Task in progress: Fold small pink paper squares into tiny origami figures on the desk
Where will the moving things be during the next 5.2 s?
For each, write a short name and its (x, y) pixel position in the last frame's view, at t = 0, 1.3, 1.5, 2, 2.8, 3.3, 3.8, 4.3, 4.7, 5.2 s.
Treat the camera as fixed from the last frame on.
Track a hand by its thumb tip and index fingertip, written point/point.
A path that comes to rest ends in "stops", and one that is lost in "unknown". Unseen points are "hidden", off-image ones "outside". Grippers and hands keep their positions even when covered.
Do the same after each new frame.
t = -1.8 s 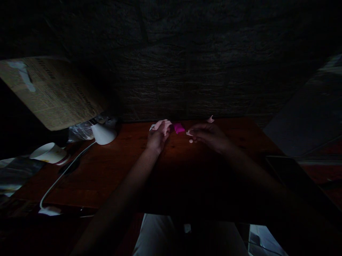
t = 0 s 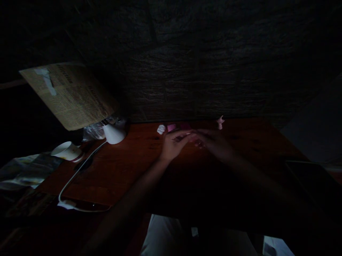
small pale pink clay piece: (189, 133) (193, 134) (192, 136) (184, 126) (184, 137) (189, 134) (182, 132) (175, 130) (176, 134) (182, 137)
left hand: (193, 136)/(193, 133) (196, 139)/(196, 133) (196, 139)/(195, 134) (189, 129)/(189, 126) (186, 125)/(183, 140) (190, 126)/(195, 137) (193, 129)/(195, 135) (176, 117)/(174, 135) (182, 122)/(176, 135) (188, 126)/(185, 135)
right hand: (190, 132)/(189, 139) (191, 133)/(191, 134) (190, 132)/(188, 135) (195, 125)/(188, 135) (186, 140)/(183, 133) (190, 139)/(184, 136) (191, 135)/(184, 133) (202, 120)/(196, 128) (203, 120)/(200, 130) (199, 126)/(196, 132)

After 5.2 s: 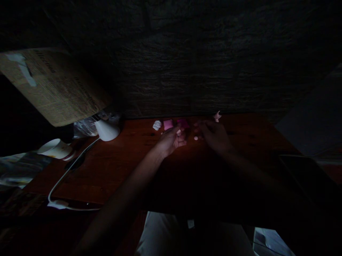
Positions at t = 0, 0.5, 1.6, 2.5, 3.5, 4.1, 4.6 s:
small pale pink clay piece: (179, 132) hidden (181, 126) (184, 129) stops
left hand: (184, 121)/(182, 131) (190, 127)/(193, 130) (185, 120)/(182, 128) (187, 125)/(189, 129) (187, 122)/(188, 128) (184, 123)/(183, 124) (187, 128)/(189, 122)
right hand: (196, 121)/(193, 127) (193, 123)/(193, 132) (193, 126)/(191, 134) (185, 136)/(181, 127) (187, 131)/(184, 128) (203, 116)/(202, 125) (197, 121)/(194, 126)

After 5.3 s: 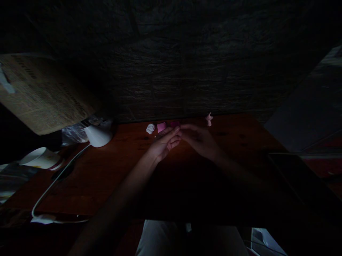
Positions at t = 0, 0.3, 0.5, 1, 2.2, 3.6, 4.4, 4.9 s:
small pale pink clay piece: (175, 131) (173, 131) (177, 132) (179, 133) (143, 122) (177, 127) (177, 133) (181, 131)
left hand: (181, 127)/(177, 130) (176, 121)/(178, 131) (179, 124)/(182, 130) (183, 128)/(181, 131) (137, 107)/(148, 124) (184, 128)/(185, 131) (185, 135)/(178, 133) (186, 135)/(186, 130)
right hand: (179, 133)/(174, 130) (182, 126)/(179, 132) (182, 125)/(180, 135) (186, 125)/(178, 131) (185, 124)/(182, 133) (183, 123)/(179, 132) (175, 131)/(175, 136) (180, 129)/(179, 131)

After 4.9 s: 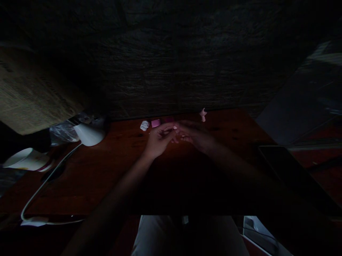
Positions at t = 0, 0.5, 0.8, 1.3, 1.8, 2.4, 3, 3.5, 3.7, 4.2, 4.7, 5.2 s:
small pale pink clay piece: (175, 127) (176, 128) (177, 128) (180, 129) (181, 126) (180, 127) (165, 121) (164, 122) (166, 122) (171, 124) (169, 126) (172, 129)
left hand: (180, 131)/(180, 126) (183, 134)/(182, 127) (184, 135)/(179, 123) (183, 134)/(179, 123) (183, 134)/(179, 123) (181, 133)/(180, 126) (165, 116)/(170, 125) (167, 115)/(167, 124) (171, 122)/(170, 122) (172, 124)/(171, 121) (171, 120)/(171, 124) (173, 124)/(171, 122)
right hand: (174, 125)/(173, 127) (173, 128)/(172, 132) (175, 125)/(176, 126) (177, 125)/(176, 125) (177, 120)/(174, 126) (177, 117)/(171, 130) (181, 112)/(174, 130) (181, 112)/(177, 129) (180, 114)/(178, 129) (179, 116)/(177, 130) (177, 118)/(177, 132) (177, 120)/(177, 134)

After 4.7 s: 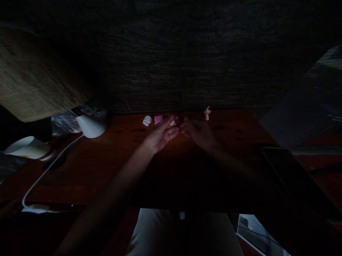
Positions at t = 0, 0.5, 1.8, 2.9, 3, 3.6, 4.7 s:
small pale pink clay piece: (173, 123) (176, 127) (174, 125) (173, 124) (175, 126) (182, 120) (183, 122)
right hand: (181, 115)/(179, 129) (181, 118)/(180, 131) (176, 128)/(172, 124) (172, 132)/(171, 124) (173, 131)/(171, 123) (179, 119)/(175, 118) (180, 119)/(178, 123)

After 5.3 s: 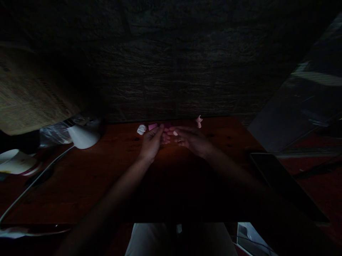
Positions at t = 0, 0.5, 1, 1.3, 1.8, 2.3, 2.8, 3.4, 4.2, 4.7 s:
small pale pink clay piece: (175, 133) (176, 133) (177, 133) (177, 133) (176, 132) (176, 132) (172, 131) (168, 129) (168, 133) (171, 132)
left hand: (166, 123)/(168, 132) (168, 125)/(168, 134) (169, 126)/(168, 136) (169, 127)/(168, 136) (168, 127)/(168, 135) (179, 138)/(177, 130) (173, 129)/(172, 128) (172, 130)/(171, 127) (174, 136)/(169, 130) (174, 131)/(172, 130)
right hand: (172, 132)/(170, 131) (173, 135)/(172, 131) (174, 130)/(174, 131) (174, 132)/(174, 130) (174, 129)/(175, 128) (175, 125)/(174, 133) (179, 119)/(174, 135) (173, 131)/(173, 137) (172, 132)/(174, 138) (173, 127)/(174, 134)

